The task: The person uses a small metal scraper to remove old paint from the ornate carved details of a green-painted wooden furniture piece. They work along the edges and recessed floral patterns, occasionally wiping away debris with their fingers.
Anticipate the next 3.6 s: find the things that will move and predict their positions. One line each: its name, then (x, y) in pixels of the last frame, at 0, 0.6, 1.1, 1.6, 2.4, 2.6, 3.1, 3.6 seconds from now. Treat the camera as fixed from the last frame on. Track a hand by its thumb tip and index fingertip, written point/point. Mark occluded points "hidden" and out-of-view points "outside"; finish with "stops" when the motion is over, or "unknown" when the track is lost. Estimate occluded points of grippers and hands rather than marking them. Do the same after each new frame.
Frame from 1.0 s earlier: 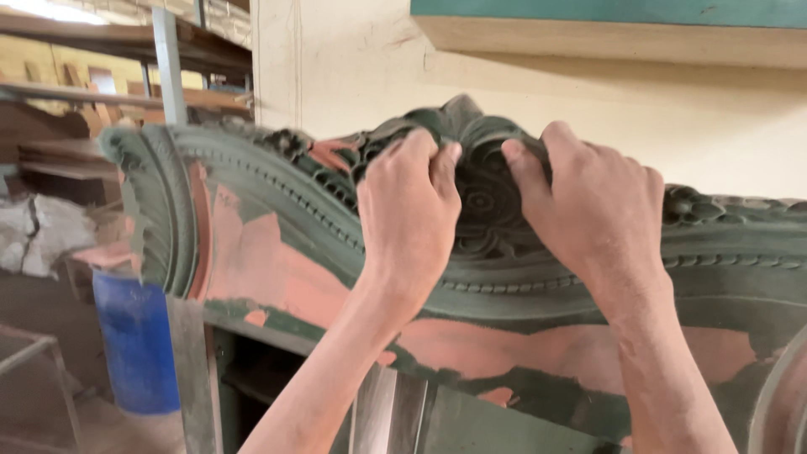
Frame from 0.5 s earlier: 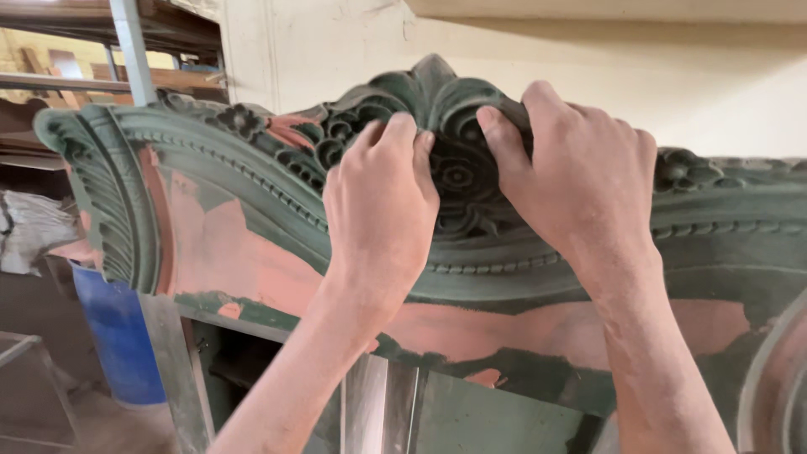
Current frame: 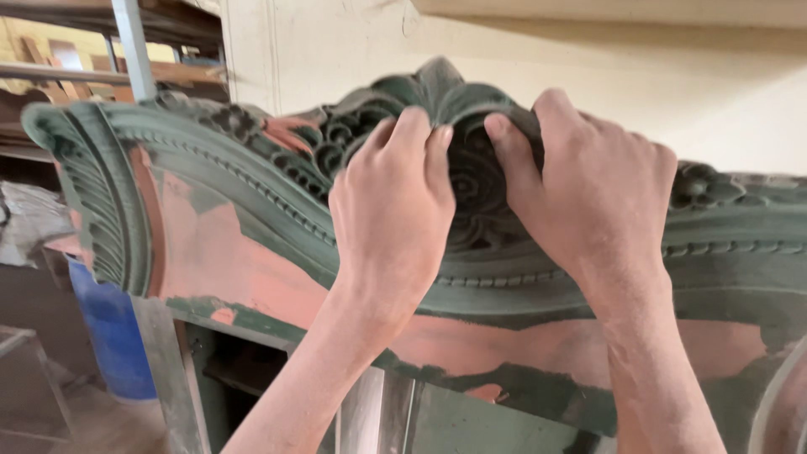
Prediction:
small scraping tool: hidden hidden (452, 77) (447, 79) hidden hidden hidden (425, 115)
left hand: (445, 128)/(424, 154) (456, 108)/(423, 132) (476, 89)/(428, 105) (471, 106)/(416, 90) (463, 101)/(472, 95) (458, 93)/(470, 88) (374, 66)/(352, 92) (398, 51)/(389, 57)
right hand: (498, 125)/(551, 153) (499, 125)/(555, 154) (522, 108)/(540, 138) (534, 85)/(542, 121) (542, 94)/(540, 159) (536, 93)/(538, 148) (524, 96)/(534, 159) (525, 102)/(543, 157)

